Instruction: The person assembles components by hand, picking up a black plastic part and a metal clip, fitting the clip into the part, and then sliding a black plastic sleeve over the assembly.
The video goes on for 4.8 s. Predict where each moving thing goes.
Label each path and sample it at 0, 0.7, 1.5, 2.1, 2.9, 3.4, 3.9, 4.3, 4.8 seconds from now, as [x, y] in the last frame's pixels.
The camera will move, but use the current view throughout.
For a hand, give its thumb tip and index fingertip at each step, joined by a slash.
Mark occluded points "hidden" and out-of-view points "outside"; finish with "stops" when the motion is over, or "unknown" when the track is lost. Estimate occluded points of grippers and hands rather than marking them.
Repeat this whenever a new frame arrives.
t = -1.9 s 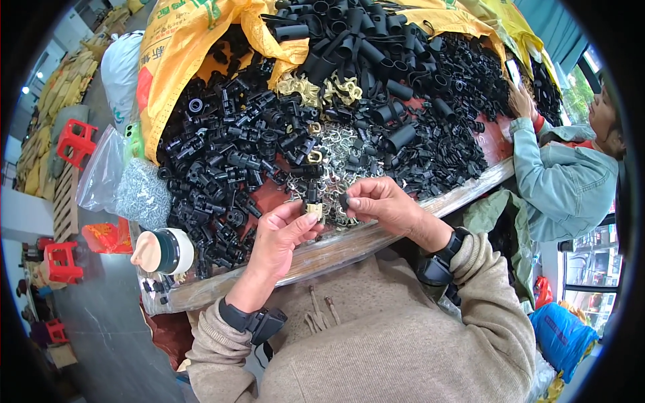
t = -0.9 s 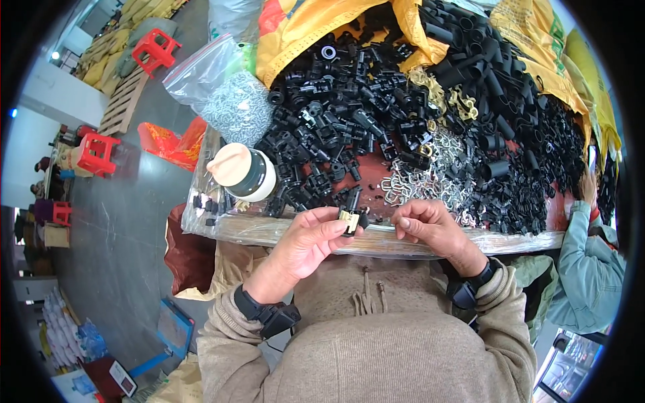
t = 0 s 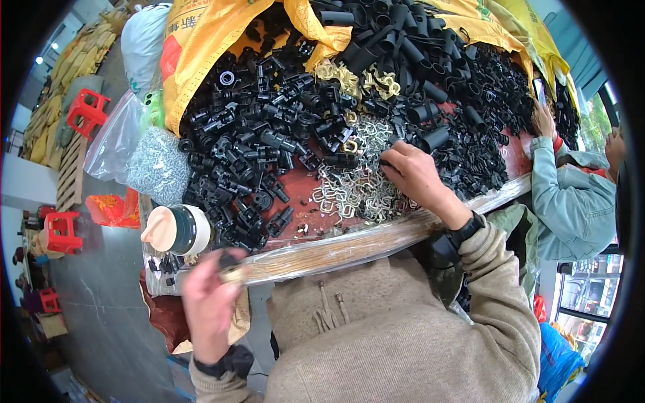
black plastic core with beige clip: [232, 268] [357, 176] [359, 183] [354, 192] [354, 202] [350, 203] hidden hidden hidden
small black plastic cap: [384, 163] [383, 168] [365, 185] [354, 197] hidden hidden hidden hidden hidden
black plastic sleeve with strap: [433, 139] [433, 139] [433, 139] [431, 138] [389, 198] [379, 206] [402, 232] [507, 214] hidden
left hand: [232, 282]/[230, 252] [356, 191]/[359, 178] [357, 192]/[366, 186] [345, 194]/[355, 193] [356, 202]/[359, 192] [359, 204]/[359, 194] [375, 218]/[363, 192] [319, 184]/[307, 150] [307, 182]/[310, 162]
right hand: [388, 166]/[388, 159] [392, 165]/[384, 151] [370, 194]/[368, 175] [436, 146]/[429, 126] [386, 221]/[370, 186] [372, 230]/[362, 190] [404, 273]/[364, 217] [506, 212]/[506, 196] [513, 218]/[519, 209]

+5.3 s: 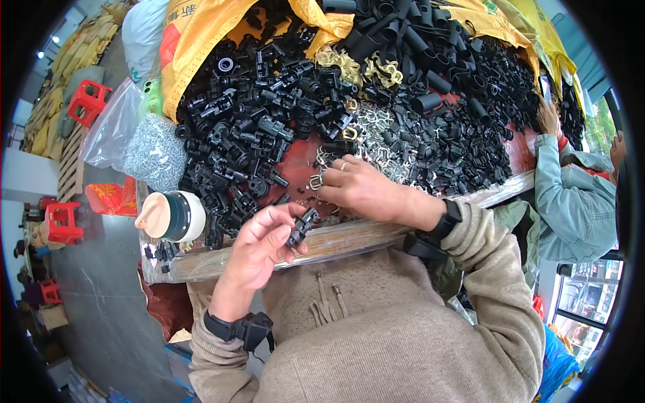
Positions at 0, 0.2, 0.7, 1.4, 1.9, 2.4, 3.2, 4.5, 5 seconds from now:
black plastic core: [301, 228] [298, 230] [284, 196] [278, 195] [271, 196] [284, 188] [303, 194] [321, 185] [332, 198]
silver metal clip: [315, 181] [311, 183] hidden hidden hidden hidden [327, 186] [346, 190] hidden
left hand: [287, 230]/[295, 217] [288, 237]/[297, 219] [302, 205]/[296, 186] [299, 195]/[292, 183] [292, 194]/[285, 192] [298, 186]/[295, 184] [322, 190]/[318, 188] [323, 183]/[330, 173] [325, 192]/[338, 183]
right hand: [339, 199]/[335, 194] [329, 198]/[326, 192] [314, 196]/[311, 186] [313, 189]/[311, 182] [309, 195]/[309, 189] [317, 190]/[324, 183] [334, 190]/[334, 180] [353, 187]/[351, 172] [347, 203]/[338, 180]

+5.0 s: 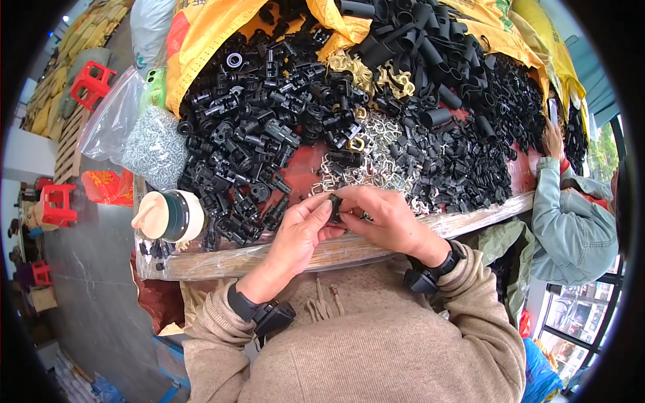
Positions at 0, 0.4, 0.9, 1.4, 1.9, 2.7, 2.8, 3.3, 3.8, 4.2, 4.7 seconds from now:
black plastic core: [335, 209] [348, 205] [355, 205] [339, 211] [338, 212] [348, 219] [349, 220] [345, 213] [340, 206] [345, 201] [342, 200]
left hand: [328, 203]/[341, 193] [342, 218]/[355, 214] [344, 210]/[357, 205] [324, 215]/[341, 206] [329, 224]/[337, 210] [333, 222]/[347, 214] [333, 222]/[347, 215] [332, 216]/[346, 215] [327, 210]/[339, 208] [331, 205]/[343, 203] [330, 205]/[340, 199]
right hand: [349, 215]/[342, 193] [357, 233]/[342, 211] [363, 220]/[357, 204] [374, 218]/[367, 203] [356, 257]/[343, 227] [364, 256]/[353, 230] [364, 254]/[351, 230] [373, 190]/[366, 175] [375, 181]/[367, 180] [368, 188]/[367, 179] [365, 189]/[367, 181]

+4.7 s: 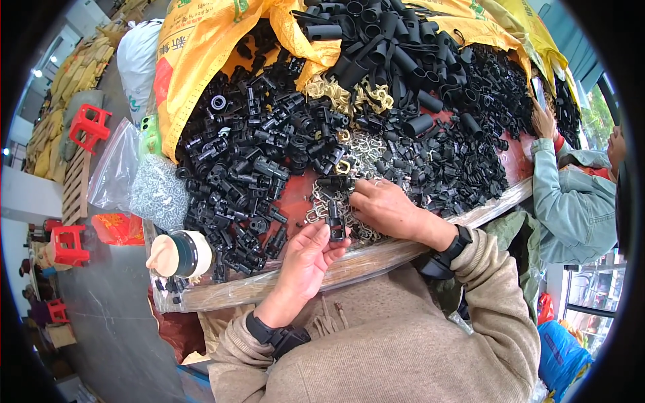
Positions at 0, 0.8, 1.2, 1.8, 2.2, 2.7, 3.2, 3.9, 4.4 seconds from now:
thin metal clip: hidden [353, 211] [348, 214] [360, 211] [351, 233] hidden hidden hidden hidden
beige plastic clip: [343, 166] [343, 166] [343, 166] [343, 166] [343, 166] [343, 166] [349, 180] [359, 203] [351, 206]
left hand: [324, 228]/[334, 221] [332, 225]/[344, 213] [325, 226]/[335, 214] [326, 226]/[336, 217] [336, 233]/[348, 224] [341, 237]/[351, 226] [336, 238]/[343, 227] [335, 231]/[342, 221] [326, 231]/[334, 220]
right hand: [358, 208]/[358, 200] [356, 215]/[359, 215] [356, 215]/[357, 217] [366, 214]/[369, 219] [362, 234]/[365, 228] [359, 238]/[366, 231] [347, 176]/[350, 168] [363, 194]/[365, 205] [359, 207]/[357, 214]

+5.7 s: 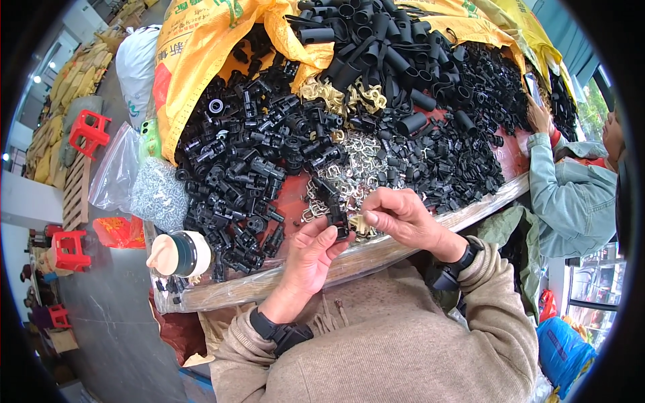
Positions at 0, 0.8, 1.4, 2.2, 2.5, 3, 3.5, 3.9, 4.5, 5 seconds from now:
black plastic core: [338, 220] [339, 221] [337, 223] [344, 219] [349, 226] [349, 231] [345, 222] [349, 227] [346, 239] [340, 242]
beige plastic clip: [360, 224] [339, 228] [338, 231] [348, 233] [348, 235] [347, 238] [343, 231] [343, 234] [346, 240] hidden
small black plastic cap: hidden hidden [396, 180] [346, 226] [351, 226] [351, 237] [347, 229] [348, 229] hidden hidden
black plastic sleeve with strap: [411, 124] [411, 124] [411, 124] [411, 124] [411, 124] [411, 124] [424, 136] [386, 212] [374, 233] [365, 241]
left hand: [329, 228]/[337, 216] [334, 230]/[342, 222] [331, 232]/[338, 225] [340, 232]/[344, 220] [341, 231]/[349, 223] [342, 236]/[353, 233] [340, 233]/[345, 222] [341, 233]/[343, 221] [347, 238]/[351, 228] [342, 238]/[346, 225]
right hand: [364, 220]/[366, 216] [398, 181]/[403, 167] [402, 183]/[402, 174] [353, 227]/[349, 217] [352, 238]/[352, 220] [385, 179]/[390, 158] [416, 141]/[421, 126] [399, 217]/[385, 197] [376, 244]/[370, 221] [380, 266]/[358, 214]

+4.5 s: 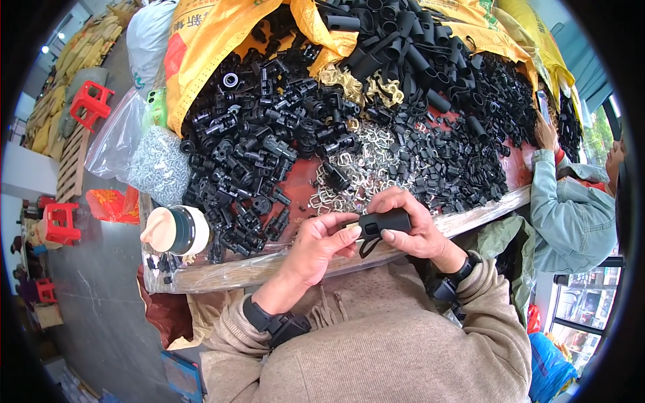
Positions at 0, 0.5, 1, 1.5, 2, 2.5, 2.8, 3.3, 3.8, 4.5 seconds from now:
black plastic core: [354, 228] [346, 231] [351, 238] [358, 246] [344, 265] [342, 263] [346, 265] hidden hidden hidden
black plastic sleeve with strap: [385, 224] [374, 231] [385, 247] [389, 248] [372, 264] [369, 262] [373, 263] [365, 263] [383, 257] hidden
left hand: [355, 227]/[359, 217] [350, 227]/[352, 214] [362, 239]/[358, 214] [339, 216]/[346, 204] [340, 198]/[353, 189] [342, 196]/[360, 190] [349, 198]/[365, 193] [346, 196]/[363, 189] [357, 203]/[359, 185] [292, 222]/[294, 201]
right hand: [385, 235]/[381, 211] [387, 259]/[369, 203] [401, 284]/[341, 238] [400, 268]/[351, 228] [387, 282]/[340, 256] [388, 269]/[339, 255] [394, 269]/[344, 254] [384, 268]/[342, 252] [404, 256]/[365, 250] [472, 234]/[474, 221]

